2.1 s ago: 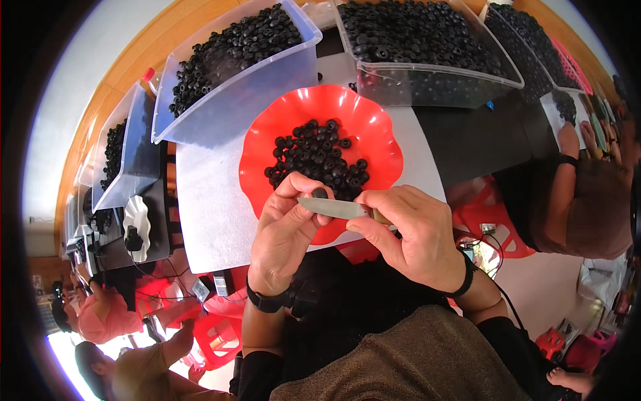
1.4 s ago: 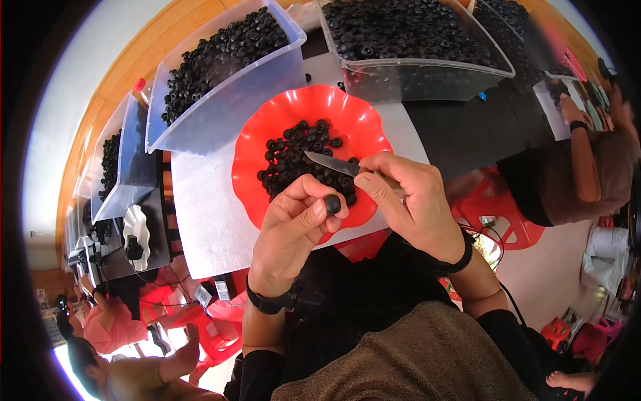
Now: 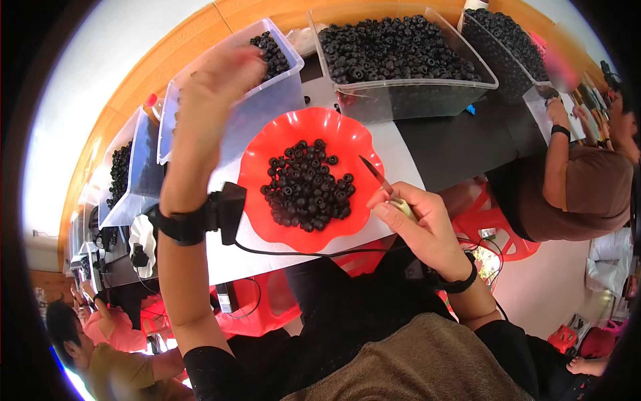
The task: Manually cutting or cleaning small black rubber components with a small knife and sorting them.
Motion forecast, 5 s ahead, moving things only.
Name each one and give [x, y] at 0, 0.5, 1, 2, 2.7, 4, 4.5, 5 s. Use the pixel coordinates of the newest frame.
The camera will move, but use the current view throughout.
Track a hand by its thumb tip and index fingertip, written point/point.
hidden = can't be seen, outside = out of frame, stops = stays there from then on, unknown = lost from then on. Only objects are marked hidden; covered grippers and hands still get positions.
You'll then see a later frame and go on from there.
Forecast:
small knife with pale handle: [390, 190] [397, 198] [397, 194] [368, 231] [380, 189] [399, 188] [396, 194] [388, 203]
small black rubber ring: hidden hidden [336, 157] [335, 214] [326, 226] hidden hidden hidden
left hand: [253, 68]/[251, 59] [330, 167]/[329, 158] [334, 157]/[337, 150] [324, 217]/[332, 204] [316, 222]/[321, 219] [297, 101]/[298, 97] [320, 161]/[323, 150] [317, 194]/[329, 181]
right hand: [379, 209]/[378, 213] [385, 214]/[385, 218] [396, 206]/[394, 199] [358, 246]/[371, 223] [369, 212]/[380, 196] [386, 202]/[386, 207] [386, 209]/[387, 212] [384, 215]/[390, 200]

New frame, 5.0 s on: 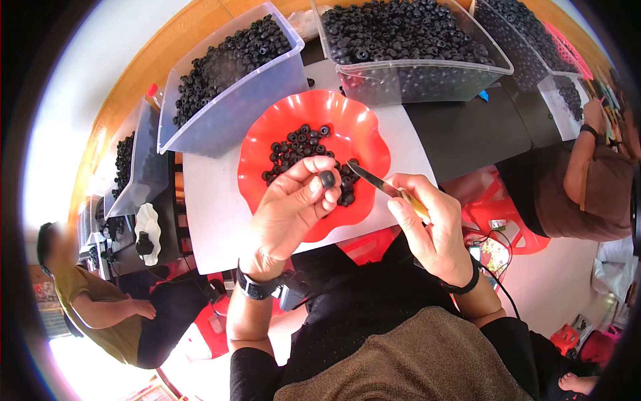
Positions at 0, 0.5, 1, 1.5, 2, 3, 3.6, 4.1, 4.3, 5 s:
small knife with pale handle: [393, 191] [372, 219] [374, 216] [388, 180] [366, 213] [368, 218] [399, 186] [414, 191] [412, 190] [396, 186]
small black rubber ring: [327, 179] [337, 198] [336, 196] [323, 209] [328, 195] [336, 198] hidden hidden hidden hidden
left hand: [317, 181]/[330, 167] [323, 204]/[329, 193] [323, 203]/[320, 193] [316, 207]/[311, 201] [318, 199]/[315, 194] [325, 206]/[324, 196] [207, 60]/[215, 50] [326, 131]/[316, 125] [331, 139]/[320, 132] [327, 188]/[338, 175]
right hand: [388, 204]/[396, 188] [363, 232]/[375, 207] [363, 230]/[376, 203] [382, 196]/[389, 180] [357, 225]/[369, 201] [356, 233]/[373, 211] [395, 195]/[404, 186] [409, 200]/[416, 193] [408, 200]/[415, 191] [393, 200]/[400, 187]

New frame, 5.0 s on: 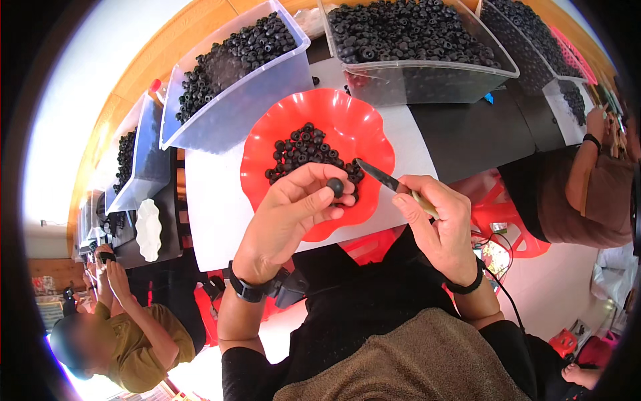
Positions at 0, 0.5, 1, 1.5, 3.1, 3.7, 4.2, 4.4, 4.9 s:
small knife with pale handle: [401, 187] [374, 223] [372, 222] [406, 168] [369, 216] [367, 189] [422, 164] [432, 173] [428, 183]
small black rubber ring: [335, 186] [339, 200] [336, 202] [332, 212] [337, 199] [349, 204] hidden hidden hidden
left hand: [332, 187]/[343, 175] [330, 201]/[339, 186] [327, 205]/[332, 191] [322, 215]/[332, 196] [326, 204]/[323, 195] [339, 202]/[335, 180] [256, 95]/[264, 78] [243, 58]/[243, 46] [352, 165]/[345, 156]
right hand: [397, 201]/[405, 188] [365, 236]/[376, 213] [361, 238]/[376, 214] [398, 181]/[406, 170] [361, 230]/[374, 211] [359, 212]/[362, 192] [407, 177]/[393, 179] [416, 184]/[404, 185] [415, 195]/[406, 199]

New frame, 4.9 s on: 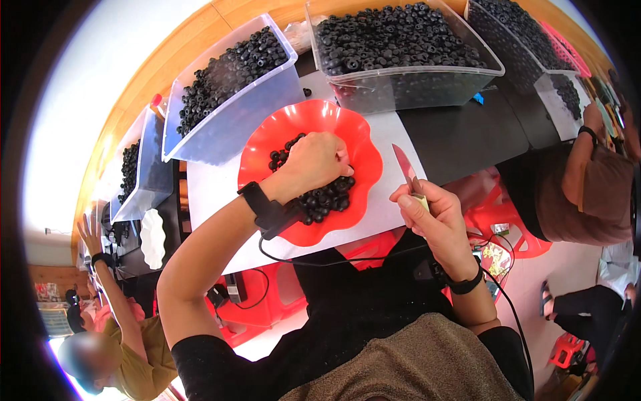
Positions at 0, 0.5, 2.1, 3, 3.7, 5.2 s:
small knife with pale handle: [415, 186] [406, 185] [366, 209] [358, 214] [362, 210] [339, 199]
left hand: [345, 172]/[338, 164] [345, 169]/[339, 160] [314, 196]/[326, 183] [313, 201]/[315, 188] [313, 206]/[313, 198] [319, 217]/[329, 200]
right hand: [402, 198]/[394, 202] [394, 198]/[389, 200] [359, 221]/[352, 196] [346, 230]/[361, 207] [356, 216]/[370, 198] [325, 218]/[329, 220]

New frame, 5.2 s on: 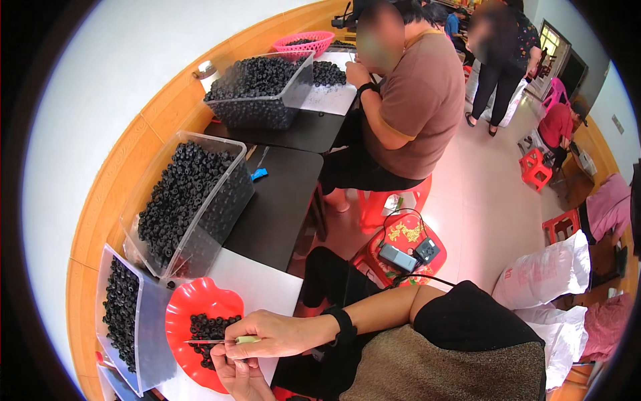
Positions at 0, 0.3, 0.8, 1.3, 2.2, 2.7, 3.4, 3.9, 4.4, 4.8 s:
small knife with pale handle: [230, 341] [225, 350] [258, 286] [272, 240] [256, 254] [253, 260] [255, 266] [258, 254] [265, 235] [266, 236]
left hand: [233, 360]/[231, 345] [240, 369]/[224, 351] [190, 354]/[183, 344] [182, 386]/[184, 382] [208, 398]/[205, 393] [196, 379]/[195, 379] [205, 369]/[206, 367] [214, 398]/[210, 393] [213, 394]/[211, 387] [210, 393]/[210, 390]
right hand: [233, 359]/[242, 356] [234, 366]/[239, 364] [252, 306]/[259, 313] [269, 255]/[276, 256] [250, 250]/[263, 248] [250, 257]/[257, 254] [251, 260]/[262, 256] [259, 254]/[261, 252] [255, 236]/[271, 232] [256, 237]/[272, 234]

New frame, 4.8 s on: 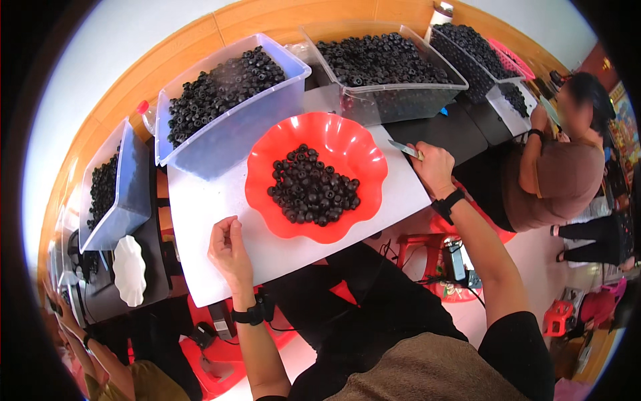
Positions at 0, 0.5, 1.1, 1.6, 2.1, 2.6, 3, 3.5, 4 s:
small knife with pale handle: [415, 153] [412, 157] [415, 152] [378, 201] [367, 211] [370, 208] [365, 176] [374, 196] [373, 186]
small black rubber ring: hidden hidden hidden [322, 196] [325, 198] [326, 199] [362, 215] [350, 207] [359, 210]
left hand: [232, 222]/[234, 220] [293, 174]/[293, 163] [307, 175]/[306, 165] [312, 199]/[317, 185] [313, 205]/[318, 188] [319, 211]/[317, 197] [349, 216]/[347, 205] [342, 207]/[336, 191] [348, 211]/[341, 191]
right hand: [408, 146]/[419, 156] [406, 150]/[418, 159] [409, 151]/[421, 156] [379, 213]/[378, 192] [362, 226]/[364, 201] [363, 223]/[369, 200] [366, 192]/[369, 178] [372, 210]/[371, 193] [371, 204]/[362, 203]

